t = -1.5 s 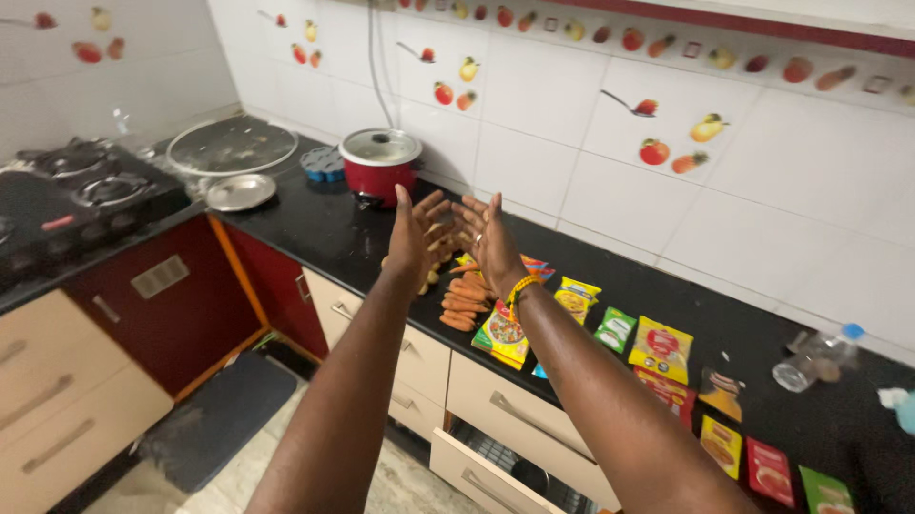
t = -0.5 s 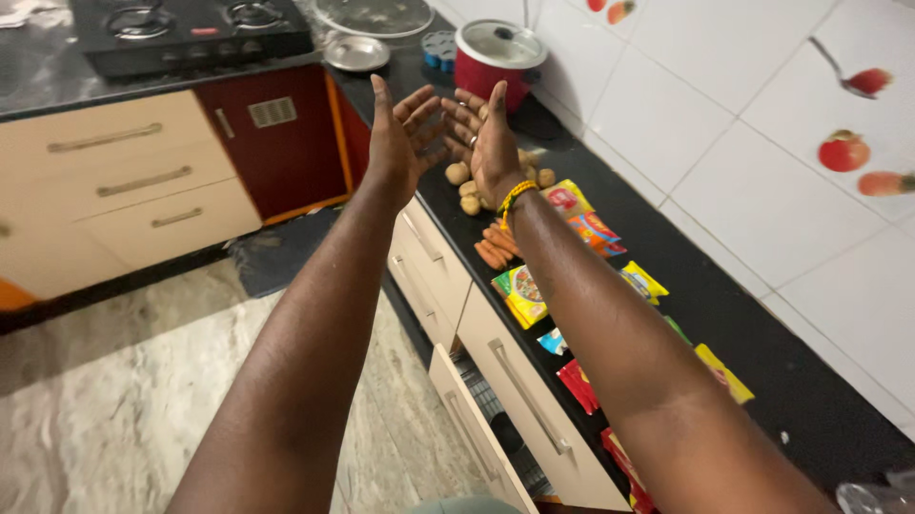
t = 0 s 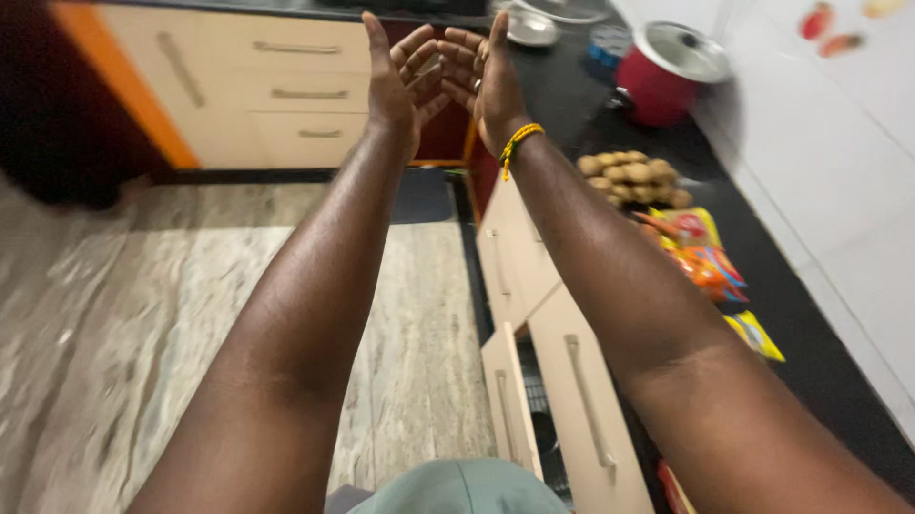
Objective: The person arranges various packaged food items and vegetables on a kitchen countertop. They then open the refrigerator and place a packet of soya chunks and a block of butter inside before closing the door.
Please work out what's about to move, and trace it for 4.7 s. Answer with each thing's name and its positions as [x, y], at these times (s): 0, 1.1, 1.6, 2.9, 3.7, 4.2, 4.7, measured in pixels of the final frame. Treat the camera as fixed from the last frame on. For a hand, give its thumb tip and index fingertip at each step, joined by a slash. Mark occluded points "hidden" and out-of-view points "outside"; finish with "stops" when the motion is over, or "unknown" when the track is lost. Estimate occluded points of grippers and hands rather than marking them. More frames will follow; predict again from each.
right hand: [508, 21]/[446, 33] outside outside unknown

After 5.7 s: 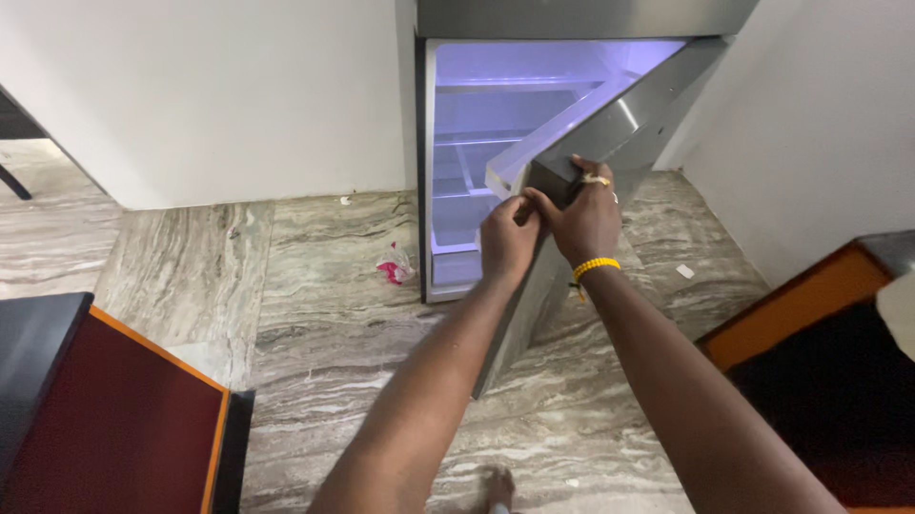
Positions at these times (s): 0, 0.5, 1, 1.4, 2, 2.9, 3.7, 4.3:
steel lower refrigerator door: [593, 200] [661, 218] [765, 249] [811, 271] [823, 267] [823, 267] hidden hidden
left hand: [537, 206]/[532, 204] [645, 261]/[630, 216] [797, 315]/[790, 261] [861, 328]/[813, 275] [696, 273]/[652, 247] outside unknown
right hand: [526, 193]/[580, 160] [652, 233]/[715, 204] [829, 273]/[911, 242] outside [750, 332]/[772, 276] outside unknown

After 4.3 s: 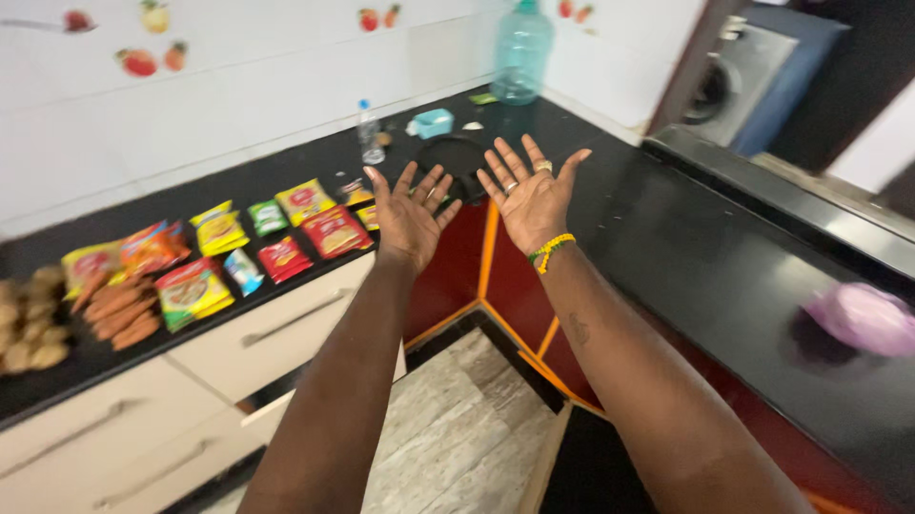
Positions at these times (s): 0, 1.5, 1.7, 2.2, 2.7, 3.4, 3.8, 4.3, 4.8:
red and yellow soya chunks packets: hidden [201, 267] [201, 267] [214, 275] [230, 284] [194, 228] [225, 191] [323, 187] [448, 224]
left hand: [366, 173]/[413, 163] [110, 251]/[167, 251] [162, 256]/[194, 261] [196, 270]/[211, 282] [211, 286]/[219, 298] [173, 224]/[183, 236] [205, 181]/[213, 191] [308, 175]/[320, 181] [442, 209]/[452, 217]
right hand: [591, 155]/[523, 137] [232, 212]/[229, 231] [220, 241]/[228, 250] [230, 278]/[244, 283] [242, 281]/[260, 282] [213, 221]/[218, 215] [239, 190]/[250, 198] [334, 188]/[335, 192] [452, 225]/[452, 226]

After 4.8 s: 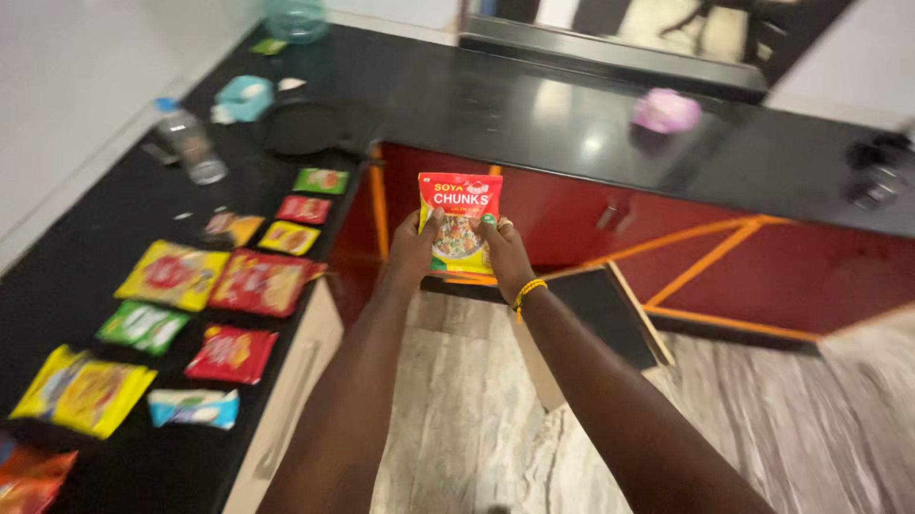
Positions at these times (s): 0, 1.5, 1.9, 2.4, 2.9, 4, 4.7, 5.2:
red and yellow soya chunks packets: [459, 223] outside outside outside outside outside outside outside
left hand: [440, 209]/[445, 211] outside outside outside outside outside outside outside
right hand: [478, 222]/[469, 222] outside outside outside outside outside outside outside

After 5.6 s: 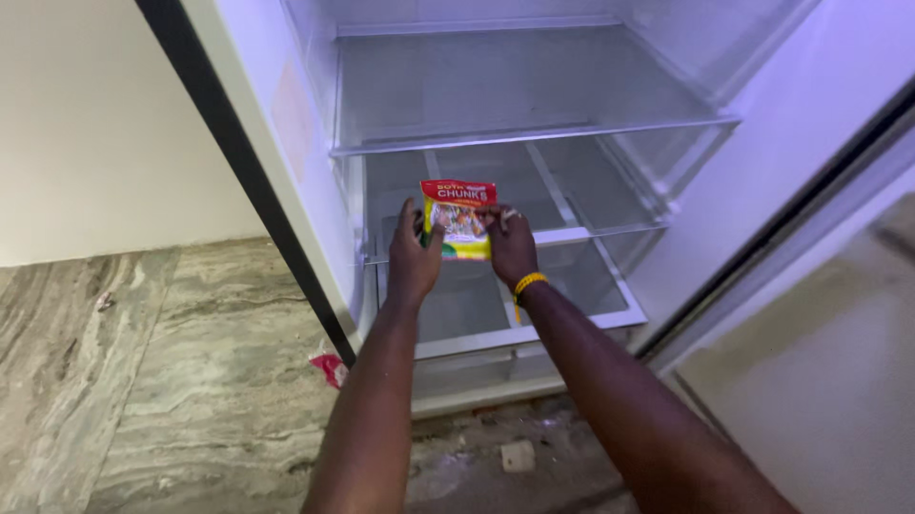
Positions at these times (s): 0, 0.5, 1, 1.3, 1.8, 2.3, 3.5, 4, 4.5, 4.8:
red and yellow soya chunks packets: [460, 220] [446, 181] [441, 183] [434, 181] [433, 180] [448, 181] [436, 171] stops
left hand: [440, 224]/[410, 200] [447, 220]/[428, 186] [434, 218]/[422, 187] [422, 211]/[410, 188] [418, 214]/[413, 193] [418, 213]/[423, 190] [418, 203]/[412, 178] [417, 204]/[408, 181] [416, 204]/[405, 187] [416, 205]/[403, 180]
right hand: [488, 217]/[481, 212] [463, 203]/[470, 185] [472, 212]/[467, 191] [472, 212]/[468, 182] [467, 216]/[462, 192] [481, 196]/[486, 177] [471, 204]/[474, 172] [474, 202]/[477, 165] [472, 199]/[475, 183] [469, 200]/[477, 196]

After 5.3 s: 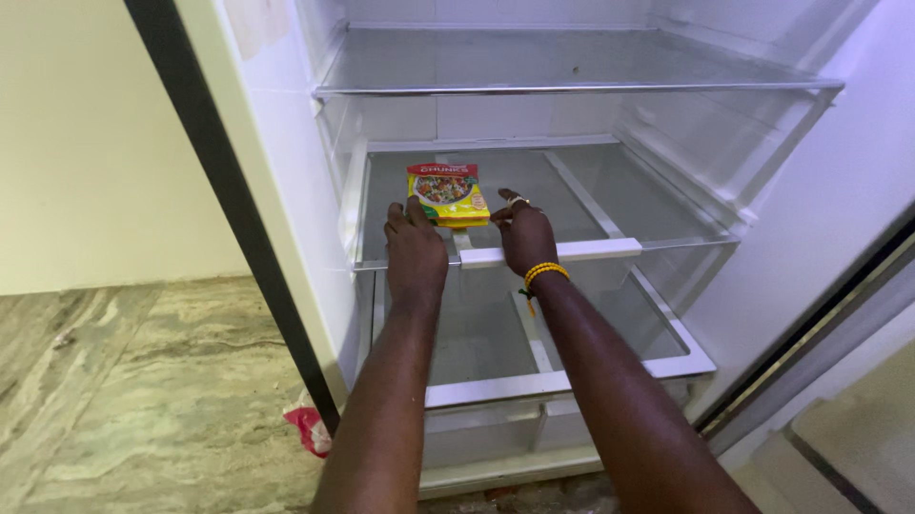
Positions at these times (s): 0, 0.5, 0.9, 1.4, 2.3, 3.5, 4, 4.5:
left hand: [422, 229]/[408, 201] [451, 210]/[427, 193] [418, 197]/[436, 188] [375, 222]/[413, 206] unknown
right hand: [505, 226]/[502, 194] [513, 203]/[498, 192] [534, 206]/[479, 194] [501, 231]/[438, 216] unknown

